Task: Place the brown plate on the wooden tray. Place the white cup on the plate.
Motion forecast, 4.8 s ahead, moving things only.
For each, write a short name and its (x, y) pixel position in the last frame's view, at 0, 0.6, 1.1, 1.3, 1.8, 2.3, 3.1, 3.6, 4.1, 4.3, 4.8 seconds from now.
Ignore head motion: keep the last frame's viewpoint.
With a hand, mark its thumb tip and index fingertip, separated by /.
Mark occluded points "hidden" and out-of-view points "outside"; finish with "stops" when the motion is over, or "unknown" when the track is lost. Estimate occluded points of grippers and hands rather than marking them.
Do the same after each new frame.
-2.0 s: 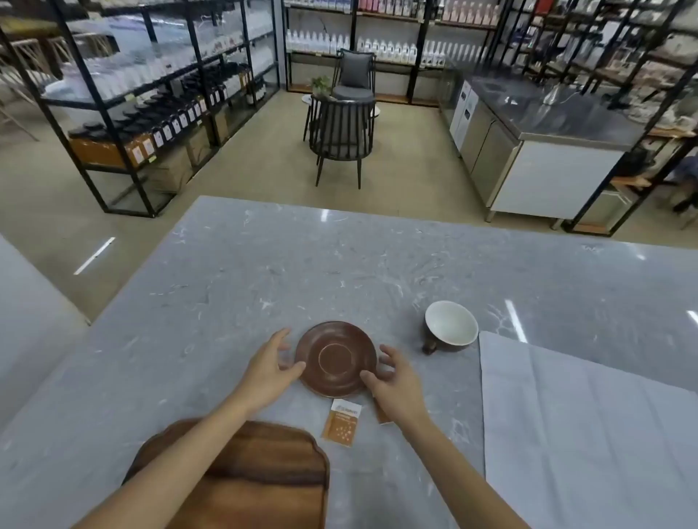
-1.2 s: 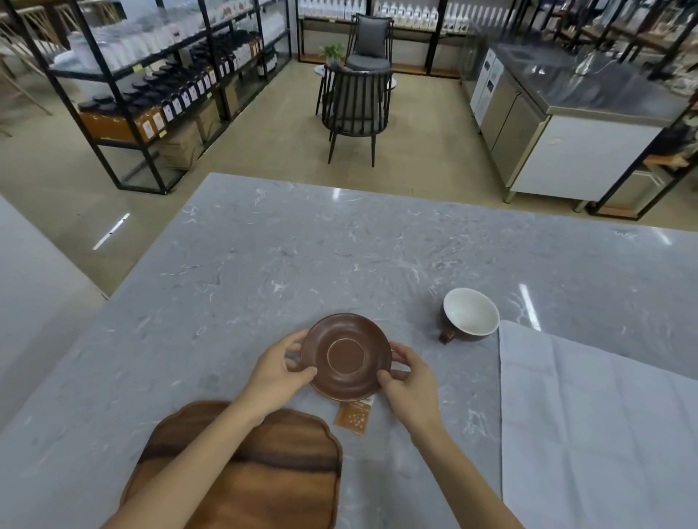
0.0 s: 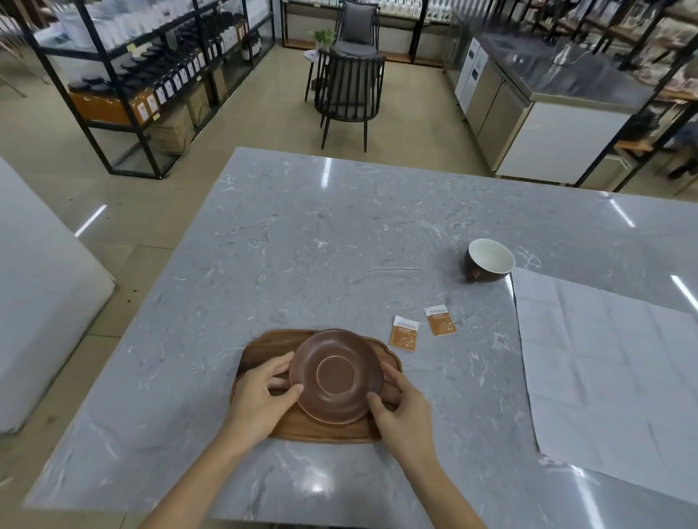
brown plate: (336, 375) (334, 377) (332, 378) (332, 377) (327, 389) stops
white cup with brown exterior: (489, 261) (489, 261) (489, 261) (489, 261) (489, 261) (489, 261) (489, 259) (488, 259) (481, 263) (469, 269) (418, 295)
left hand: (302, 388)/(294, 350) (313, 420)/(290, 353) (308, 419)/(288, 356) (304, 396)/(285, 347) (382, 285)/(388, 271) (457, 248)/(455, 234) (478, 262)/(482, 238) (480, 262)/(481, 235) (476, 268)/(473, 234) (464, 276)/(459, 241) (414, 311)/(401, 269)
right hand: (371, 396)/(377, 363) (332, 429)/(376, 361) (326, 433)/(374, 367) (339, 420)/(375, 372) (470, 330)/(462, 323) (489, 285)/(481, 284) (473, 270)/(461, 270) (475, 272)/(462, 272) (469, 283)/(454, 287) (457, 293)/(443, 299) (411, 329)/(398, 343)

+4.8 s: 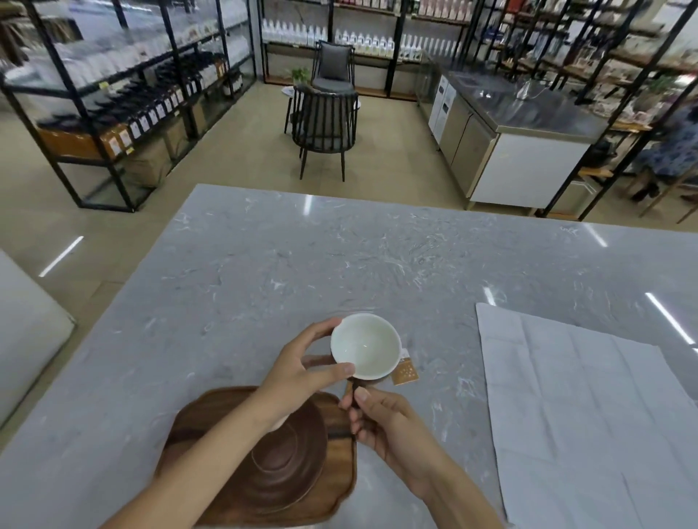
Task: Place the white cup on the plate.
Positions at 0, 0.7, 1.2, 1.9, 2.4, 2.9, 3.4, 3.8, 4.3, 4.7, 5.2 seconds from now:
white cup with brown exterior: (365, 348) (276, 421) (269, 439) (267, 445) (272, 438) (271, 439) (273, 437) (272, 436) (270, 440) (277, 448) (277, 448)
left hand: (356, 370)/(345, 321) (261, 454)/(250, 390) (256, 472)/(244, 411) (238, 475)/(224, 411) (246, 466)/(235, 406) (242, 475)/(236, 407) (245, 466)/(235, 407) (244, 465)/(235, 409) (240, 465)/(238, 409) (275, 431)/(283, 399) outside/(497, 514)
right hand: (355, 389)/(339, 407) (265, 475)/(243, 503) (260, 493)/(237, 521) (305, 452)/(308, 450) (304, 447)/(308, 409) (287, 457)/(308, 402) (290, 456)/(306, 407) (290, 455)/(307, 406) (288, 454)/(296, 413) (372, 473)/(374, 442) outside/(522, 508)

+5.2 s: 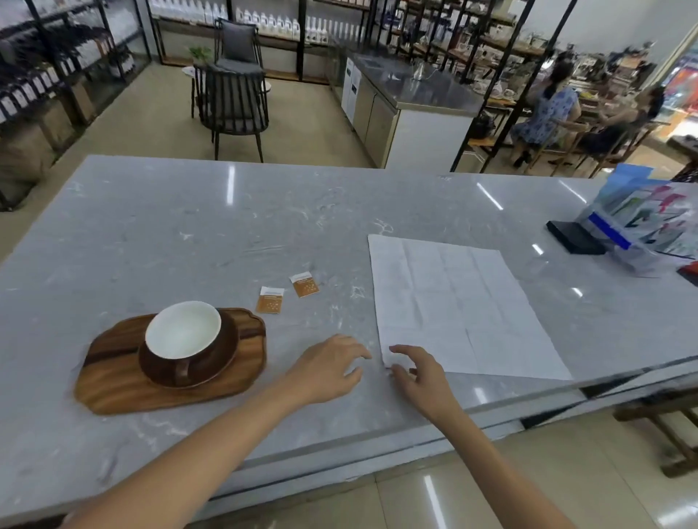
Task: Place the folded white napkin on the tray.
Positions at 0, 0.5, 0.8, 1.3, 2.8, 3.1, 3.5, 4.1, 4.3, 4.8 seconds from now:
white napkin: (455, 302) (455, 302) (445, 309) (420, 316) (397, 331) (379, 338) (397, 347) (412, 237) (426, 229) (446, 340)
left hand: (360, 366)/(369, 354) (404, 370)/(410, 363) (389, 365)/(398, 359) (362, 388)/(374, 381) (474, 385)/(478, 406) (399, 368)/(385, 390) (361, 369)/(367, 360) (353, 165)/(370, 172) (376, 170)/(391, 171) (394, 358)/(408, 359)
right hand: (396, 369)/(390, 352) (450, 374)/(447, 356) (446, 376)/(442, 358) (472, 379)/(465, 365) (493, 375)/(486, 369) (503, 337)/(500, 336) (557, 308)/(557, 306) (597, 178)/(594, 178) (633, 181)/(621, 178) (637, 334)/(626, 329)

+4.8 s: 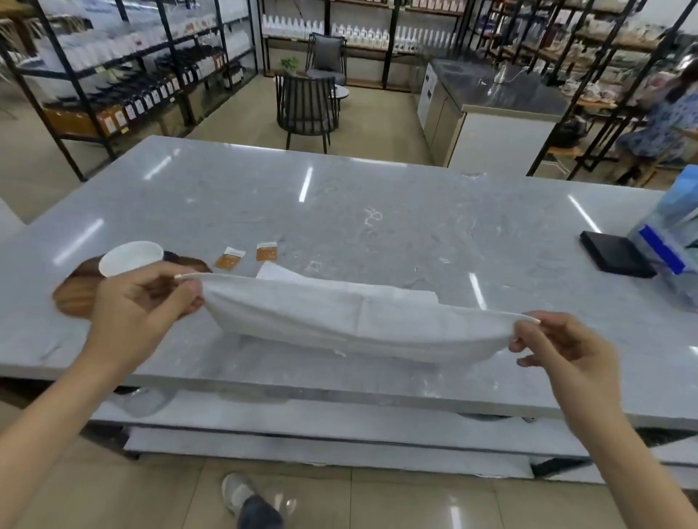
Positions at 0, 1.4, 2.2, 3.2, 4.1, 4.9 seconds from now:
white napkin: (351, 313) (339, 347) (341, 331) (358, 277) (359, 341) (349, 342)
left hand: (201, 281)/(200, 280) (251, 296)/(254, 289) (246, 290)/(256, 283) (252, 251)/(245, 235) (239, 380)/(250, 377) (309, 311)/(306, 288)
right hand: (527, 330)/(521, 324) (432, 317)/(437, 313) (435, 283)/(433, 280) (480, 252)/(481, 249) (480, 406)/(463, 394) (377, 317)/(377, 297)

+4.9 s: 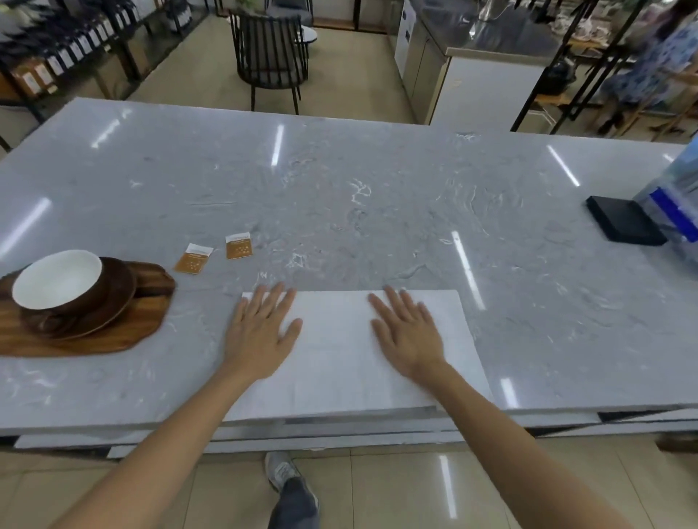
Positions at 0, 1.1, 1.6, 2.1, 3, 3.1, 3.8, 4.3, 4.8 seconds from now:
white napkin: (347, 351) (354, 340) (351, 322) (352, 328) (408, 378) (412, 366) (390, 324) (391, 323) (393, 310)
left hand: (297, 320)/(291, 290) (275, 327)/(277, 298) (274, 359)/(266, 322) (277, 407)/(271, 351) (320, 406)/(326, 399) (333, 379)/(334, 369) (350, 267)/(351, 265) (350, 267)/(351, 265) (385, 301)/(382, 291)
right hand: (377, 319)/(375, 294) (433, 347)/(435, 317) (415, 294)/(416, 272) (325, 439)/(311, 430) (511, 443)/(504, 434) (520, 412)/(512, 403) (451, 288)/(450, 287) (452, 287)/(451, 288) (402, 310)/(405, 291)

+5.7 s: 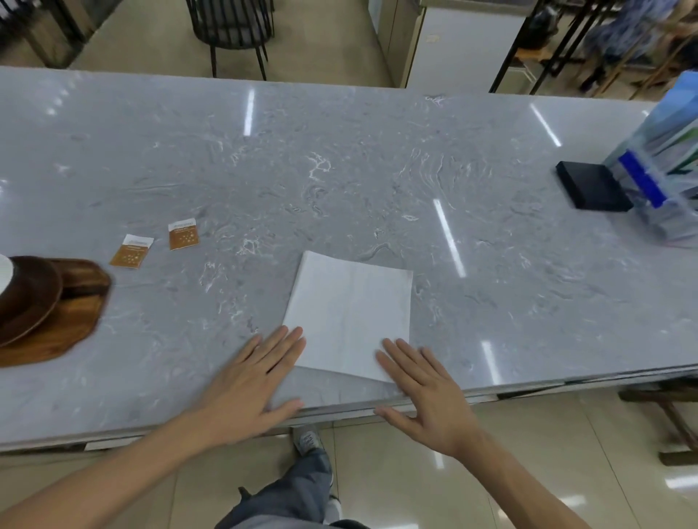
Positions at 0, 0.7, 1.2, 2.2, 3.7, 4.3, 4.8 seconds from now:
white napkin: (349, 314) (334, 356) (322, 364) (317, 325) (319, 325) (342, 351) (349, 358)
left hand: (301, 400)/(300, 338) (357, 418)/(365, 391) (263, 373)/(274, 371) (248, 331)/(266, 323) (288, 320)/(275, 283) (309, 435)/(308, 388) (316, 412)/(329, 353)
right hand: (377, 405)/(381, 350) (368, 412)/(374, 370) (388, 358)/(387, 354) (383, 321)/(376, 313) (353, 324)/(363, 286) (368, 379)/(364, 342) (366, 406)/(364, 360)

